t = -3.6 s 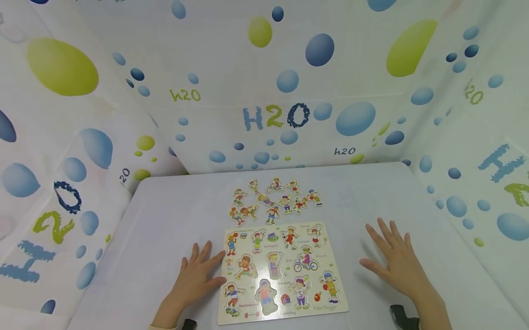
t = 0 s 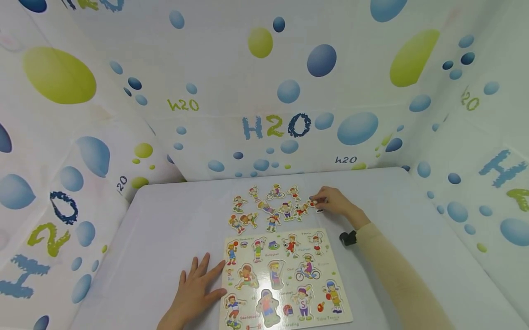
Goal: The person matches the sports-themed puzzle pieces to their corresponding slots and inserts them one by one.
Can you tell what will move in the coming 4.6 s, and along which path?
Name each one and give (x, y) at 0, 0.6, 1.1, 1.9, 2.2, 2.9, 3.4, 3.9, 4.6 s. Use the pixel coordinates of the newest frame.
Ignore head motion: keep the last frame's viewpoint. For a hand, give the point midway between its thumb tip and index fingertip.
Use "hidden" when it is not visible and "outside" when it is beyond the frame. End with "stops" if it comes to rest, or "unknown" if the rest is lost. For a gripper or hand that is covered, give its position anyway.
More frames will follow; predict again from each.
table tennis player puzzle piece with blue cap: (315, 204) (314, 208) (313, 207) (321, 206) (328, 209) (332, 227) (337, 250) (340, 268) (334, 294)
right hand: (306, 203) (305, 205) (306, 205) (313, 204) (319, 206) (325, 225) (329, 247) (331, 265) (325, 290)

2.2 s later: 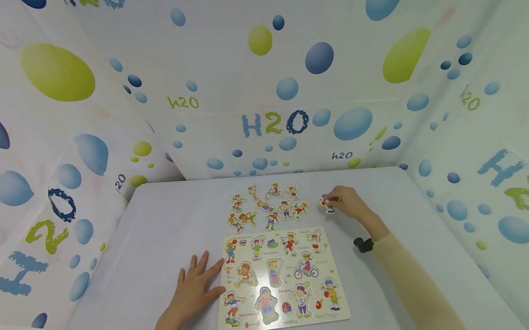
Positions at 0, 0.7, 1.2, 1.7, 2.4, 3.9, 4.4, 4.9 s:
table tennis player puzzle piece with blue cap: (327, 204) (333, 220) (338, 242) (342, 259) (337, 285) (331, 294) stops
right hand: (319, 202) (326, 220) (330, 241) (332, 259) (327, 283) (322, 292) stops

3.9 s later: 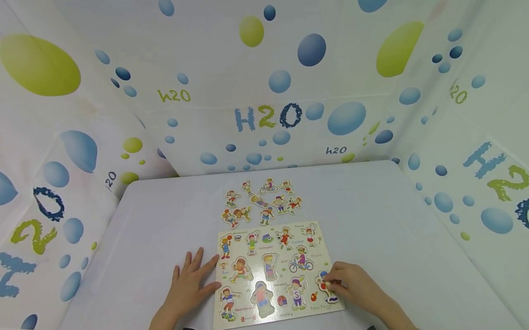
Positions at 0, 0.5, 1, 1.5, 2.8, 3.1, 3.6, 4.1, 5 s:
right hand: (318, 285) (317, 284) (317, 284) (316, 285) (317, 285) (322, 276) (323, 253) (318, 234) (309, 213)

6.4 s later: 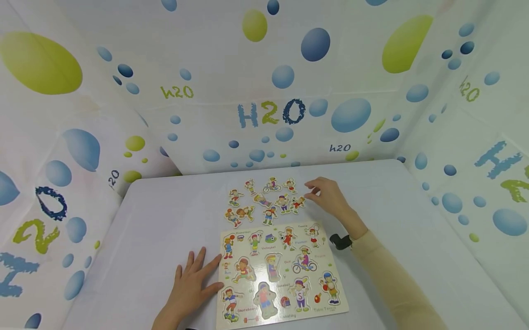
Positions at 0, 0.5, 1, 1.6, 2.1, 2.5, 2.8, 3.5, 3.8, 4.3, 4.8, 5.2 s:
soccer player puzzle piece in red: (297, 204) (297, 204) (297, 204) (296, 206) (296, 206) (296, 205) (296, 205) (301, 205) (301, 205) (299, 208) (296, 215) (292, 223)
right hand: (298, 190) (294, 193) (293, 197) (290, 201) (291, 204) (291, 204) (291, 203) (296, 200) (297, 200) (293, 204) (290, 210) (286, 218)

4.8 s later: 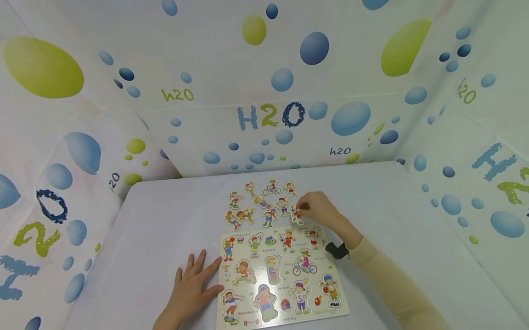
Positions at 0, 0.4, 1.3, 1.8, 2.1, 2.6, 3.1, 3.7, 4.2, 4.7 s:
soccer player puzzle piece in red: (296, 215) (292, 223) (289, 237) (288, 242) stops
right hand: (290, 211) (286, 219) (282, 232) (281, 238) stops

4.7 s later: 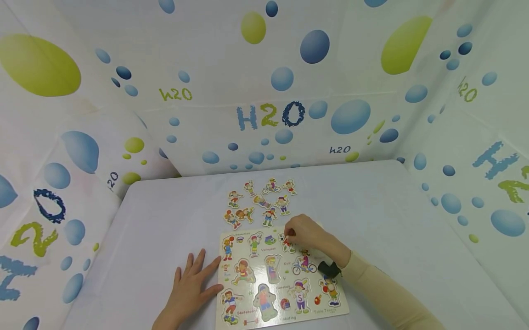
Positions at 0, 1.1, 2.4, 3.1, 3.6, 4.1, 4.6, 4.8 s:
right hand: (280, 239) (284, 206) (277, 199) stops

